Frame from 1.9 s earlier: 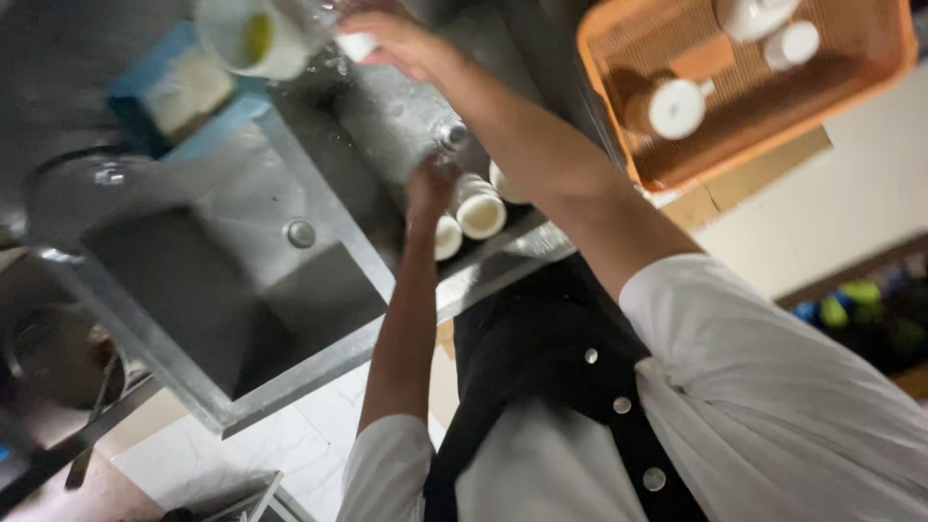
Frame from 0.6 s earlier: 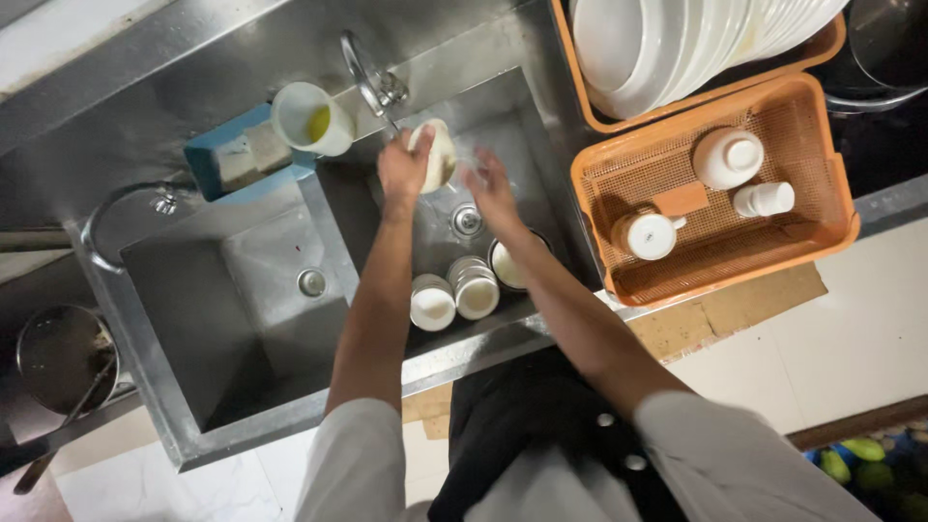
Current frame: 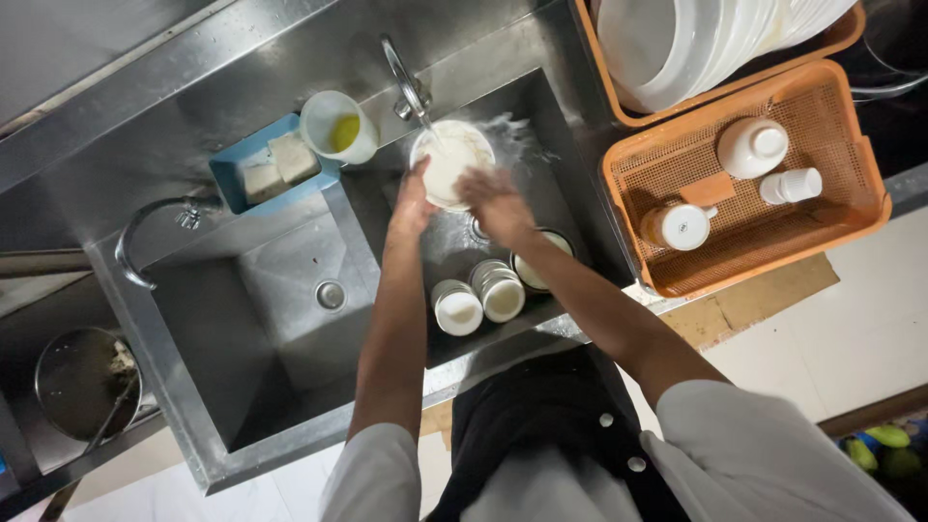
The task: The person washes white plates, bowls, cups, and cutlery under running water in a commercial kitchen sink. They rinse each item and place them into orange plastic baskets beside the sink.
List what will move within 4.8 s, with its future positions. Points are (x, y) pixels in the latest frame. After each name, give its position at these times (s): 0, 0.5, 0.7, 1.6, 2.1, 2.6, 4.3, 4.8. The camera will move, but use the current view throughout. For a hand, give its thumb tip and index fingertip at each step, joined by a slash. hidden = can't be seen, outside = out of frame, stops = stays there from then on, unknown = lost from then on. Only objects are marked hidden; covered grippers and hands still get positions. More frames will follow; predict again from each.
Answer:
wide cream bowl: (452, 162) (468, 126) (478, 143) (468, 148) (460, 147) (470, 177) (786, 169) (786, 169)
white bowl: hidden hidden hidden hidden hidden hidden (495, 226) (469, 138)
left hand: (436, 159)/(443, 160) (438, 142)/(425, 131) (443, 126)/(445, 116) (463, 157)/(452, 137) (459, 151)/(443, 130) (463, 127)/(448, 112) (479, 213)/(473, 189) (446, 127)/(459, 131)
right hand: (463, 202)/(452, 180) (469, 182)/(461, 167) (458, 170)/(457, 159) (478, 129)/(468, 137) (454, 126)/(438, 149) (475, 149)/(475, 160) (510, 184)/(504, 179) (464, 175)/(466, 158)

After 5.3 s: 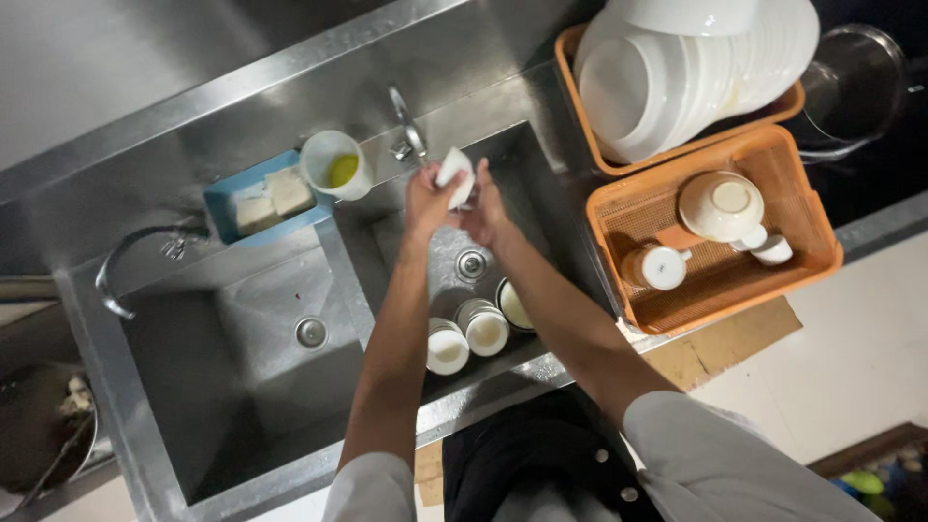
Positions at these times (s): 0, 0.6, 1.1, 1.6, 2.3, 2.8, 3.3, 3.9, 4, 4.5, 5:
stack of small white cups: (760, 242) (760, 242) (764, 251) (738, 253) (715, 255) stops
white bowl: (455, 177) (446, 172) (425, 174) (429, 217) (434, 182) (594, 215) (718, 262) (771, 238) stops
white bowl: hidden hidden (464, 342) (464, 342) (464, 342) (464, 342) (464, 342) (425, 359) (430, 354) (387, 285) (403, 297)
left hand: (459, 174)/(453, 174) (448, 167)/(446, 165) (414, 160)/(420, 156) (416, 207)/(423, 201) (403, 166)/(414, 156) (480, 290)/(464, 270) (439, 338)/(437, 314) (432, 347)/(419, 332) (434, 337)/(420, 325) (420, 247)/(399, 241) (402, 229)/(427, 225)
right hand: (478, 163)/(453, 174) (471, 175)/(459, 177) (720, 237)/(764, 223) (725, 272)/(764, 245) (580, 243)/(605, 208) (594, 215)/(605, 201) (696, 263)/(760, 231) (634, 217)/(667, 191) (537, 226)/(547, 206) (435, 270)/(426, 249) (432, 222)/(425, 230)

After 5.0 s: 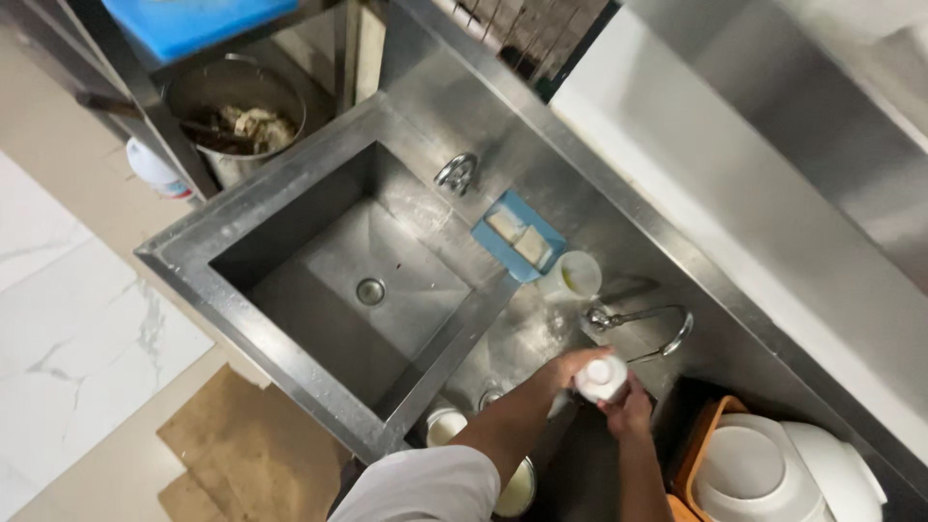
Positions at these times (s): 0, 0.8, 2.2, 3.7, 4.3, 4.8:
white bowl: (600, 377) (646, 364) outside outside stops
white bowl: hidden hidden (640, 380) (687, 358) (717, 381) (685, 372)
white bowl: hidden hidden (566, 445) (566, 445) (549, 443) (540, 436)
left hand: (621, 344)/(622, 360) (600, 381)/(598, 367) (643, 360)/(641, 347) (513, 421)/(525, 395) (525, 426)/(533, 407) (532, 417)/(537, 398)
right hand: (634, 365)/(616, 360) (659, 363)/(638, 345) outside (711, 360)/(688, 351) (743, 393)/(709, 356) (712, 381)/(680, 354)

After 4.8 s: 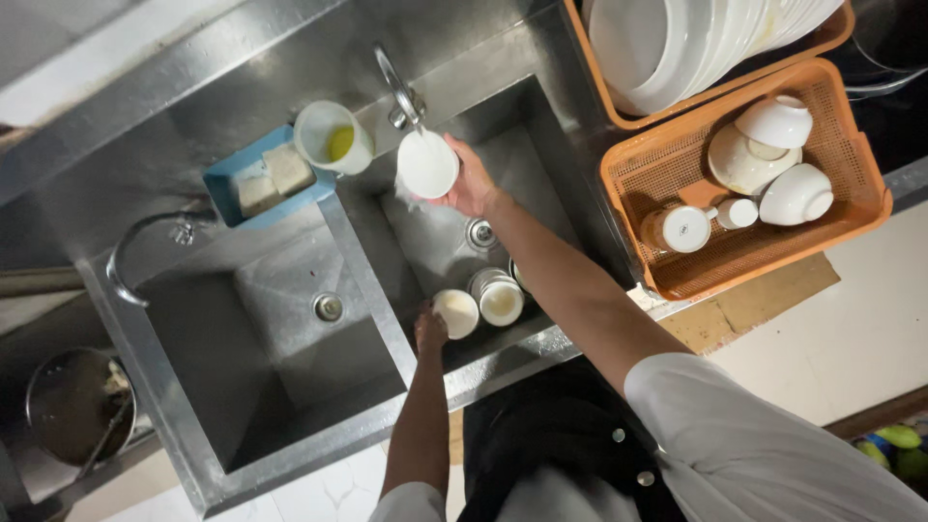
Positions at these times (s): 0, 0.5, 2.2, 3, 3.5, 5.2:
white bowl: (426, 164) (420, 173) (419, 164) (785, 208) (781, 121) (781, 121)
left hand: (442, 301)/(430, 284) (427, 190)/(422, 178) (384, 193)/(395, 176) (437, 169)/(441, 176) (419, 160)/(414, 155) (232, 445)/(214, 392)
right hand: (450, 133)/(412, 148) (439, 164)/(417, 161) (410, 164)/(423, 137) (756, 207)/(832, 185) (722, 165)/(754, 141) (338, 283)/(277, 302)

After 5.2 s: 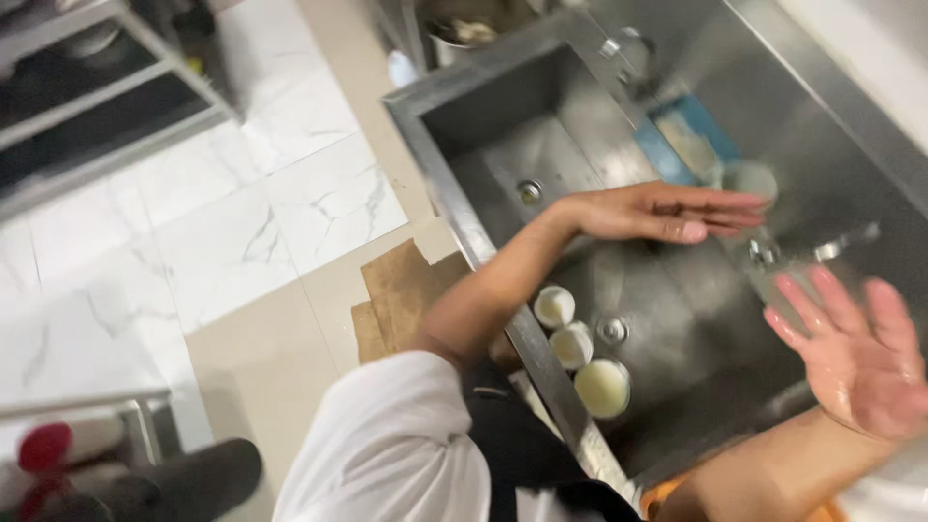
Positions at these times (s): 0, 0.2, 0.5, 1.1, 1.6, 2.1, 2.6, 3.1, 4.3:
white bowl: (554, 306) (554, 306) (554, 306) (554, 306) (554, 306) (554, 306) (554, 306) (783, 405) (899, 413)
left hand: (677, 232)/(717, 206) (572, 239)/(583, 221) (418, 275)/(416, 272) (223, 332)/(222, 291) (158, 383)/(146, 358) (430, 345)/(435, 310) (673, 434)/(682, 406) outside outside
right hand: (897, 355)/(859, 284) (659, 285)/(663, 274) (482, 371)/(491, 377) (315, 285)/(319, 246) (219, 311)/(192, 258) (485, 340)/(494, 310) (685, 455)/(697, 435) (762, 402)/(758, 405) (870, 397)/(893, 398)

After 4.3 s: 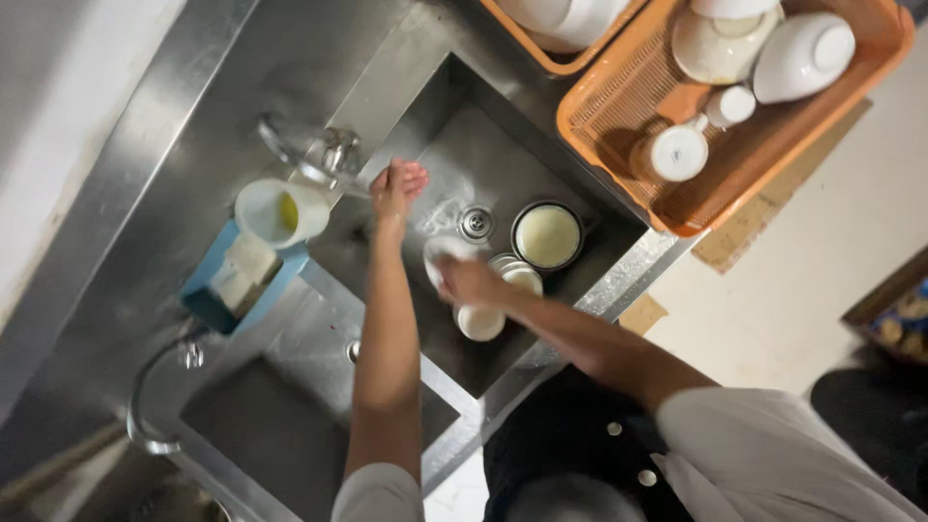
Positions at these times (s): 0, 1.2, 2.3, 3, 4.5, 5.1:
white mug with handle: (674, 154) (674, 154) (674, 154) (674, 154) (674, 154) (661, 115)
white bowl: (450, 261) (364, 198) (684, 64) stops
white bowl: (480, 318) (478, 318) (408, 183) (393, 152) (732, 107) (721, 120)
white bowl: hidden hidden (479, 299) (479, 299) (421, 154) (430, 165)
left hand: (399, 163)/(418, 167) (464, 298)/(455, 296) (394, 176)/(393, 181) (409, 184)/(403, 179) (399, 155)/(391, 133) (405, 154)/(395, 145)
right hand: (446, 284)/(439, 255) (346, 202)/(345, 171) (575, 103)/(603, 65) (391, 154)/(386, 153) (699, 115)/(768, 76) (654, 158)/(679, 83)

